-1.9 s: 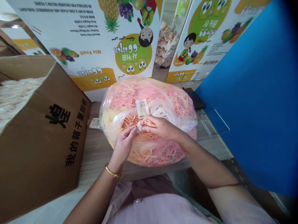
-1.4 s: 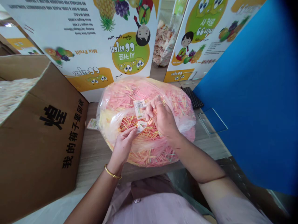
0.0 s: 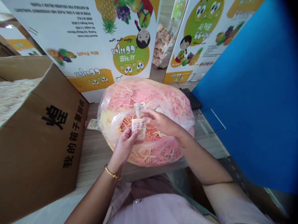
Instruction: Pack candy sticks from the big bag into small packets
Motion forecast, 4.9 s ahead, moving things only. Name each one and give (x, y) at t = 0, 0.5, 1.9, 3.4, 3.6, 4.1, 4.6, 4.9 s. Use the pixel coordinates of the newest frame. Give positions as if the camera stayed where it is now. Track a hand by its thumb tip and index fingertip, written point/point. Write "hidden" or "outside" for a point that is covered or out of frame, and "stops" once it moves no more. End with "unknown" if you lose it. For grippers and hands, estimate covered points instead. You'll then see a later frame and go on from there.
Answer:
small printed candy packet: (139, 128) (158, 111) (144, 96) stops
small printed candy packet: (140, 109) (140, 109) (140, 112) (136, 133) (122, 132) (117, 131) (121, 129) (124, 130)
left hand: (142, 130)/(141, 126) (127, 129)/(124, 118) (138, 138)/(142, 131) (136, 133)/(138, 128) (122, 132)/(123, 127) (117, 130)/(118, 125) (122, 129)/(123, 125) (124, 130)/(125, 128)
right hand: (143, 119)/(141, 114) (160, 105)/(163, 108) (142, 112)/(143, 113) (146, 123)/(144, 127) (147, 120)/(144, 120) (142, 122)/(141, 123) (138, 129)/(138, 126) (144, 123)/(142, 122)

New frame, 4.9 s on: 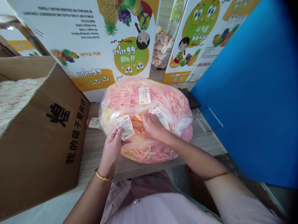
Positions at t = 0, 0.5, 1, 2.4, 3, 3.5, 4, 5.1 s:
small printed candy packet: (125, 127) (135, 123) (126, 119) (137, 122) (141, 123) (139, 122) (139, 123) (143, 93)
bunch of orange and pink candy sticks: (139, 117) (145, 107) (148, 111) (143, 122) (151, 110) (145, 113) hidden hidden
left hand: (125, 127)/(126, 125) (135, 124)/(136, 124) (128, 119)/(129, 119) (136, 124)/(137, 124) (138, 124)/(141, 124) (137, 123)/(140, 124) (137, 121)/(140, 120) (139, 126)/(141, 125)
right hand: (144, 121)/(142, 120) (142, 109)/(142, 111) (145, 114)/(144, 115) (138, 123)/(138, 119) (151, 96)/(142, 112) (137, 109)/(131, 115) unknown

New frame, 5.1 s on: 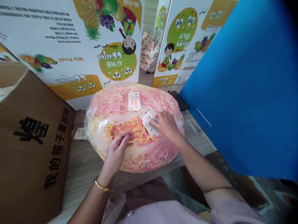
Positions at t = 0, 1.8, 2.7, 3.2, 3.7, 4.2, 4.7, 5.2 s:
small printed candy packet: (151, 123) (111, 138) (118, 142) (119, 142) (126, 138) (132, 139) (133, 135) (132, 130)
bunch of yellow candy sticks: hidden hidden hidden hidden hidden (142, 112) (141, 124) (140, 131)
left hand: (130, 135)/(132, 133) (109, 137)/(110, 133) (116, 141)/(120, 141) (116, 141)/(119, 139) (124, 136)/(127, 132) (129, 136)/(131, 134) (130, 134)/(133, 132) (130, 135)/(132, 134)

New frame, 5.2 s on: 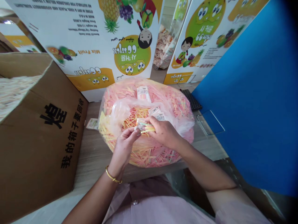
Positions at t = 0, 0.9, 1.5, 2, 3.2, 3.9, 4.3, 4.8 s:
small printed candy packet: (141, 125) (142, 127) (142, 127) (140, 114) (143, 95) stops
small printed candy packet: hidden hidden hidden hidden (164, 113) (109, 126) (130, 132) (127, 130)
bunch of yellow candy sticks: (149, 127) (151, 115) hidden hidden hidden hidden hidden hidden
left hand: (140, 129)/(141, 129) (140, 127)/(143, 127) (138, 126)/(141, 125) (141, 129)/(134, 120) (142, 132)/(140, 124) (112, 127)/(110, 120) (131, 136)/(133, 137) (127, 132)/(130, 129)
right hand: (146, 129)/(143, 122) (145, 108)/(135, 121) (143, 112)/(135, 112) (143, 106)/(135, 102) (167, 111)/(164, 116) (136, 118)/(134, 121) (146, 128)/(143, 123) (142, 125)/(140, 124)

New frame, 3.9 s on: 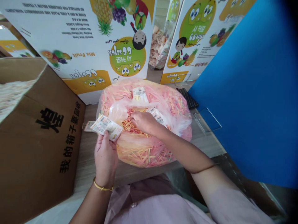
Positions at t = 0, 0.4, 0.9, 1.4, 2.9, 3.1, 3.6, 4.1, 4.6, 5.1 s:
small printed candy packet: (107, 128) (128, 133) (125, 132) (133, 127) (138, 128) (136, 128) (136, 127) (138, 112) (138, 97) (139, 97)
left hand: (109, 128)/(107, 122) (129, 137)/(131, 138) (125, 133)/(128, 130) (133, 128)/(134, 128) (136, 128)/(139, 127) (135, 127)/(138, 127) (135, 126)/(137, 125) (139, 128)/(137, 123) (138, 130)/(139, 128) (138, 130)/(139, 128)
right hand: (134, 119)/(132, 122) (144, 128)/(141, 124) (140, 126)/(138, 125) (140, 109)/(140, 112) (146, 98)/(142, 115) (141, 106)/(136, 120) (132, 113)/(127, 121) (139, 108)/(139, 108) (145, 91)/(145, 90) (165, 116)/(165, 120)

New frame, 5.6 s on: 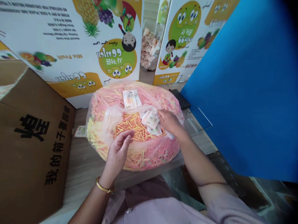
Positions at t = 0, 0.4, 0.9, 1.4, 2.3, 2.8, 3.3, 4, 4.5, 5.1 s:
small printed candy packet: (152, 119) (147, 133) (106, 130) (109, 132) (107, 134) (108, 134) (114, 129) (125, 127) (127, 126) (130, 125)
bunch of pink candy sticks: hidden hidden hidden hidden hidden hidden (129, 116) (141, 112) (135, 126) (139, 120)
left hand: (131, 134)/(133, 132) (136, 135)/(136, 126) (106, 134)/(104, 137) (107, 134)/(107, 133) (107, 134)/(107, 129) (108, 134)/(109, 130) (112, 130)/(114, 129) (124, 128)/(126, 128) (126, 129)/(126, 130) (127, 128)/(132, 128)
right hand: (158, 113)/(156, 117) (148, 124)/(151, 128) (143, 121)/(142, 125) (132, 130)/(130, 130) (117, 127)/(118, 128) unknown

